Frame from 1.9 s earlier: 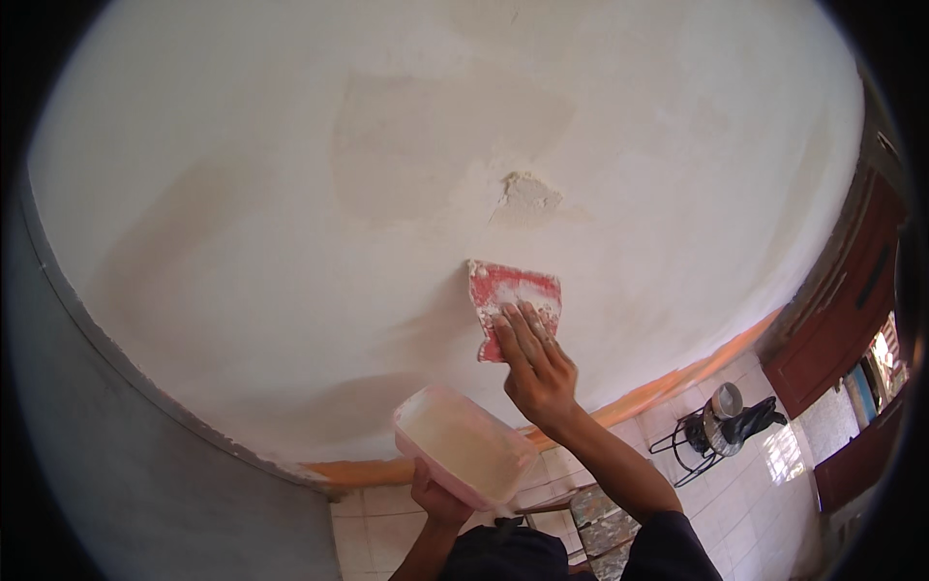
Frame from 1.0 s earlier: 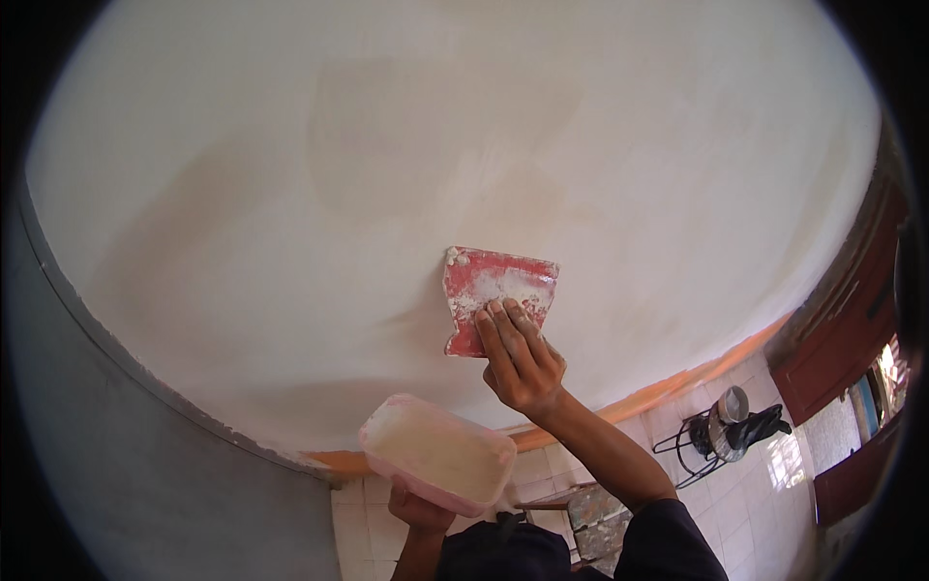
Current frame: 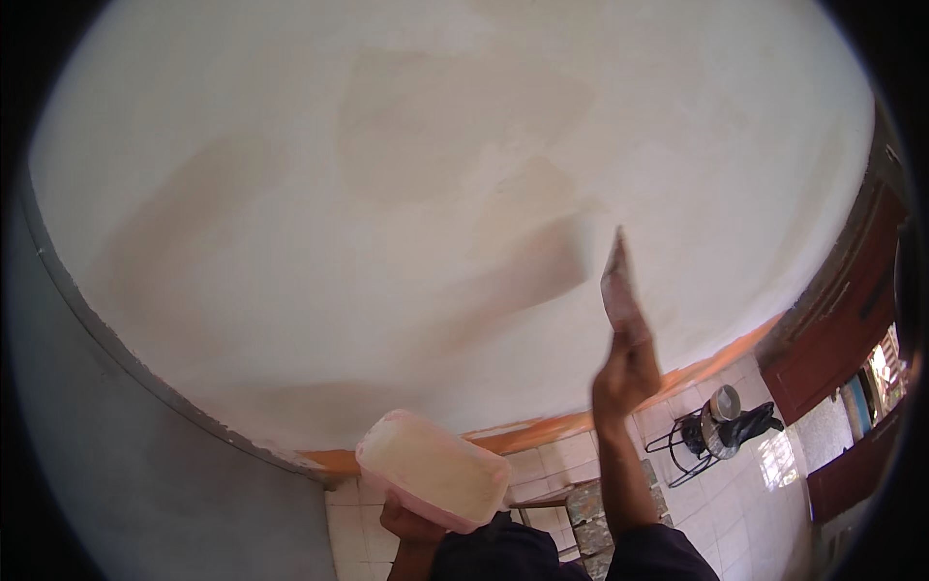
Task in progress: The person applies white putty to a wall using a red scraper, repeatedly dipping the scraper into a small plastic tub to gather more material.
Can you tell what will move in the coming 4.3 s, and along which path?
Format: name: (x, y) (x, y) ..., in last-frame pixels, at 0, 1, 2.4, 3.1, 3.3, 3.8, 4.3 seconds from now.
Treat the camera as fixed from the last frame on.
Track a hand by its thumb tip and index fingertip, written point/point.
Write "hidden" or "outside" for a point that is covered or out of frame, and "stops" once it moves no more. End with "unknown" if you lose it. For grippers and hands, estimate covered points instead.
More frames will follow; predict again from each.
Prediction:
red scraper: (620, 288) (574, 286) (521, 350) (516, 341) (502, 302) (507, 357) (442, 359)
pink plastic putty tub: (433, 469) (402, 475) (367, 484) (359, 482) (362, 480) (348, 480) (351, 478)
left hand: (384, 491)/(407, 452) (356, 495)/(375, 456) (327, 506)/(345, 464) (319, 502)/(338, 462) (319, 502)/(338, 462) (311, 504)/(328, 464) (314, 500)/(330, 462)
right hand: (617, 324)/(621, 304) (576, 330)/(575, 309) (545, 379)/(535, 359) (527, 380)/(512, 361) (496, 339)/(486, 326) (523, 387)/(517, 368) (463, 392)/(446, 377)

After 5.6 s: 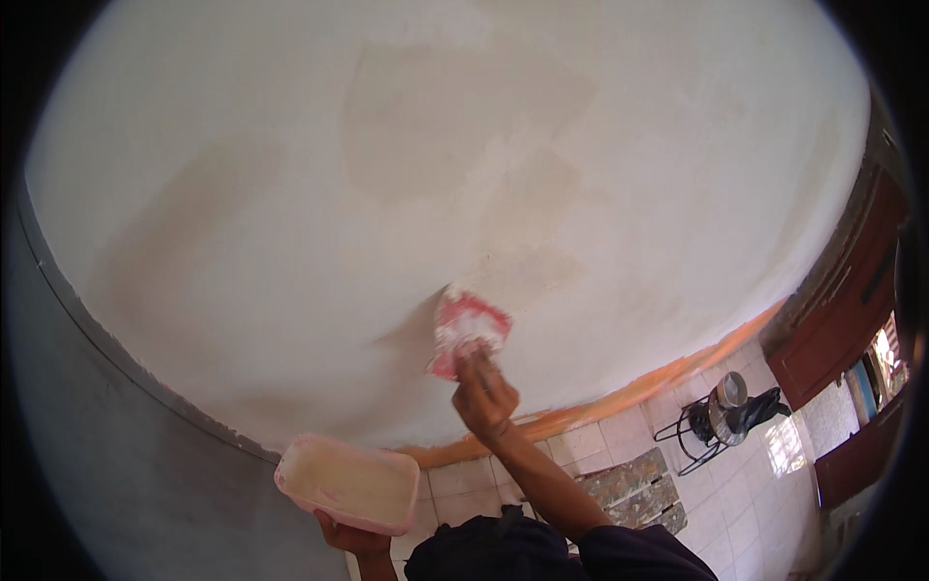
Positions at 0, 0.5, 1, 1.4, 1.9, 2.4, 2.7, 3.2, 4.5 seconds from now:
red scraper: (467, 331) (504, 309) (445, 400) (478, 310) (563, 316) (490, 396) (580, 329) (493, 392) (473, 331)
left hand: (312, 508)/(328, 465) (307, 513)/(321, 475) (305, 512)/(317, 471) (305, 515)/(317, 475) (300, 514)/(311, 476) (305, 506)/(319, 468) (309, 513)/(320, 472) (312, 517)/(322, 475) unknown
right hand: (480, 365)/(467, 350) (505, 346)/(495, 335) (471, 422)/(454, 409) (477, 350)/(472, 333) (568, 352)/(561, 336) (505, 416)/(493, 410) (580, 353)/(587, 341) (521, 405)/(509, 401) (482, 355)/(472, 350)

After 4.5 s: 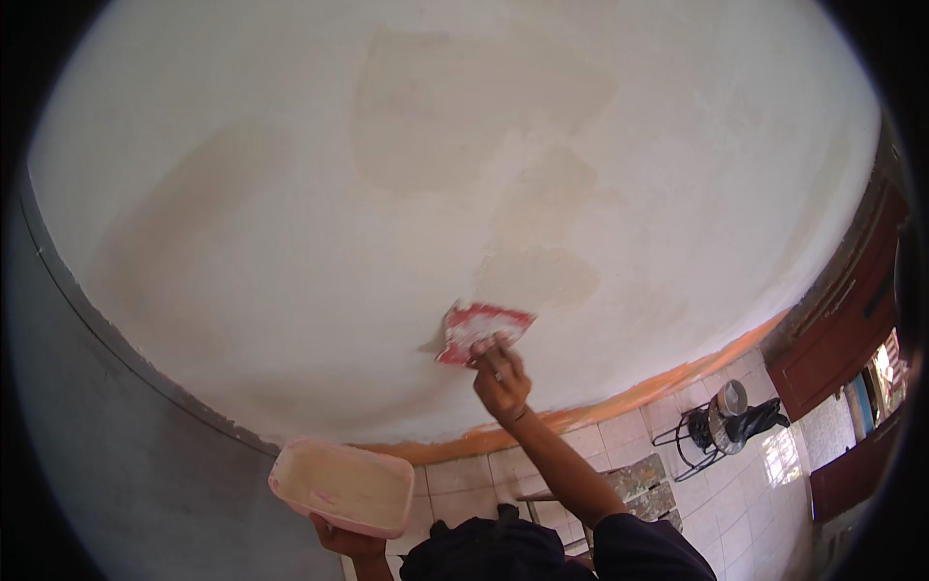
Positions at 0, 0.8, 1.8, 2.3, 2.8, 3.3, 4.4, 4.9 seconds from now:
red scraper: (480, 333) (455, 366) (529, 376) (621, 197) (587, 256) (434, 421) (517, 441) (508, 462)
pink plastic putty tub: hidden (338, 490) (342, 485) (346, 484) (347, 489) hidden (447, 485) (449, 487)
right hand: (489, 357)/(479, 352) (471, 392)/(461, 388) (550, 399)/(545, 398) (636, 245)/(638, 228) (592, 295)/(593, 284) (460, 433)/(451, 430) (549, 446)/(548, 420) (523, 462)/(529, 428)

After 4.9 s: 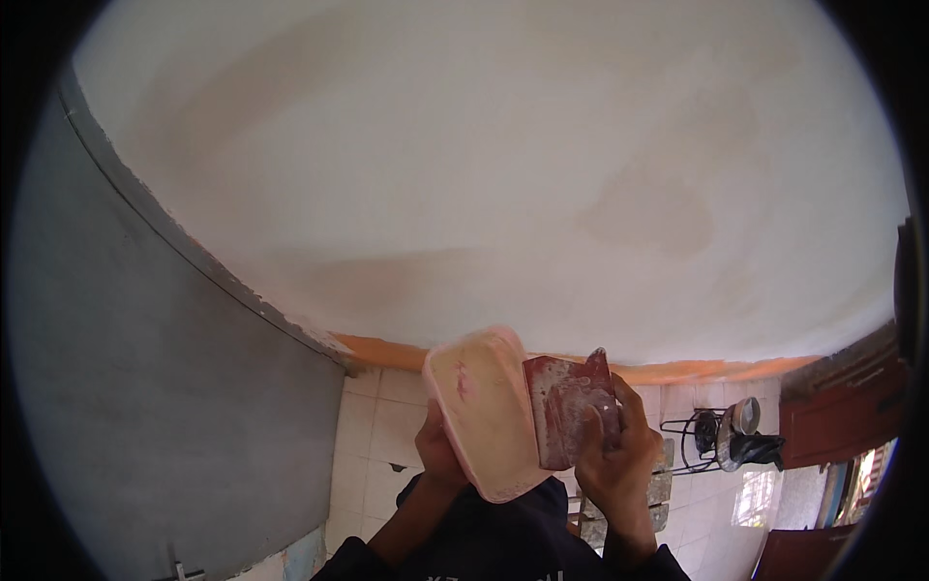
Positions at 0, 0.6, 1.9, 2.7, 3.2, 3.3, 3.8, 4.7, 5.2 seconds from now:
red scraper: (572, 408) (534, 419) (513, 406) (499, 420) (495, 421) (490, 423) (489, 429) (533, 410) (525, 394)
pink plastic putty tub: (489, 418) (489, 421) hidden (475, 435) (476, 435) (476, 436) (470, 435) (466, 413) (467, 421)
right hand: (588, 413)/(607, 375) (549, 422)/(564, 380) (522, 408)/(544, 380) (513, 425)/(531, 397) (507, 423)/(522, 394) (504, 427)/(519, 398) (497, 430)/(513, 397) (569, 395)/(555, 375) (555, 375)/(545, 362)

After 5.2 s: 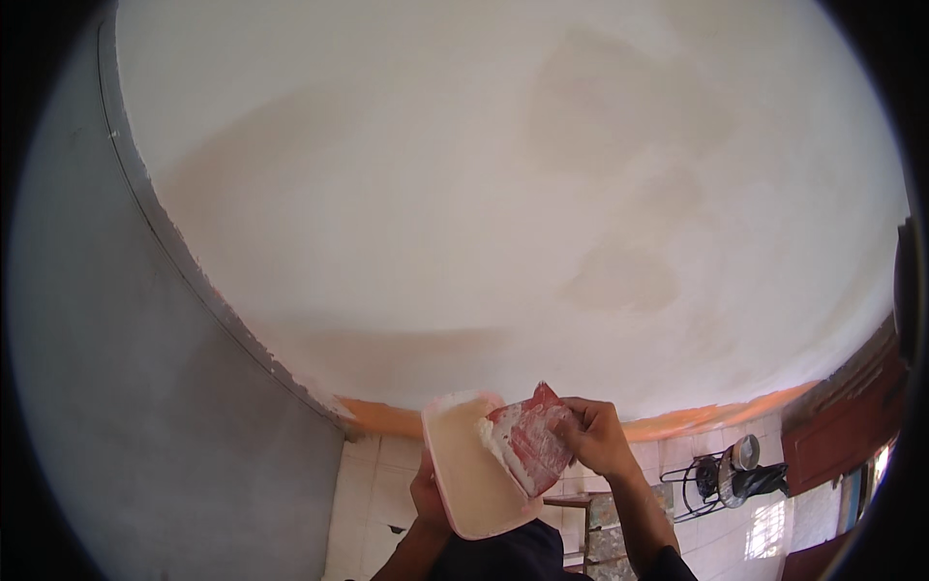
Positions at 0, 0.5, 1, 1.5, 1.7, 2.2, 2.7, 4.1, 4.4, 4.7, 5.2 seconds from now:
red scraper: (530, 439) (532, 445) (532, 463) (533, 462) (529, 442) (573, 296) (494, 265) (522, 221) (455, 288) (474, 291) (481, 277)
pink plastic putty tub: (479, 466) (462, 467) (441, 462) (431, 460) (439, 460) hidden hidden (364, 453) (354, 449) (360, 449) (363, 445)
left hand: (425, 449)/(463, 428) (407, 454)/(448, 436) (392, 449)/(425, 433) stops
right hand: (555, 421)/(546, 412) (548, 423)/(542, 415) (554, 439)/(544, 429) (553, 439)/(539, 426) (551, 424)/(535, 409) (586, 332)/(595, 307) (478, 299)/(467, 282) (520, 273)/(502, 251) (457, 326)/(438, 308) (501, 328)/(475, 308) (498, 320)/(472, 296)

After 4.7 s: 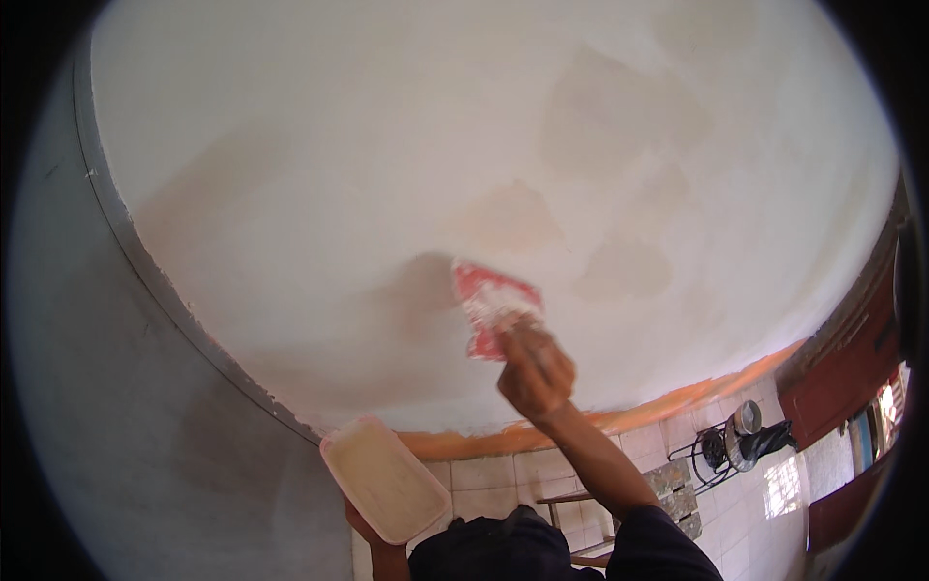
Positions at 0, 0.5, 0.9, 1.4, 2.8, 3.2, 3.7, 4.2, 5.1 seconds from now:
red scraper: (498, 306) (500, 292) (532, 265) (472, 356) (428, 309) (431, 340) (430, 343) (480, 307) (445, 257)
pink plastic putty tub: (385, 481) (388, 476) (385, 476) (379, 474) (364, 491) (359, 498) (357, 495) (360, 493) (341, 504)
left hand: (343, 487)/(364, 458) (347, 478)/(368, 451) (345, 480)/(365, 451) (340, 483)/(360, 454) (330, 503)/(342, 475) (322, 511)/(333, 482) (321, 510)/(335, 480) (322, 502)/(338, 474) (309, 520)/(320, 490)
right hand: (527, 338)/(504, 323) (520, 331)/(496, 312) (525, 310)/(512, 302) (489, 382)/(472, 374) (425, 337)/(413, 329) (446, 366)/(431, 367) (439, 376)/(420, 366) (483, 340)/(471, 338) (464, 299)/(443, 273)

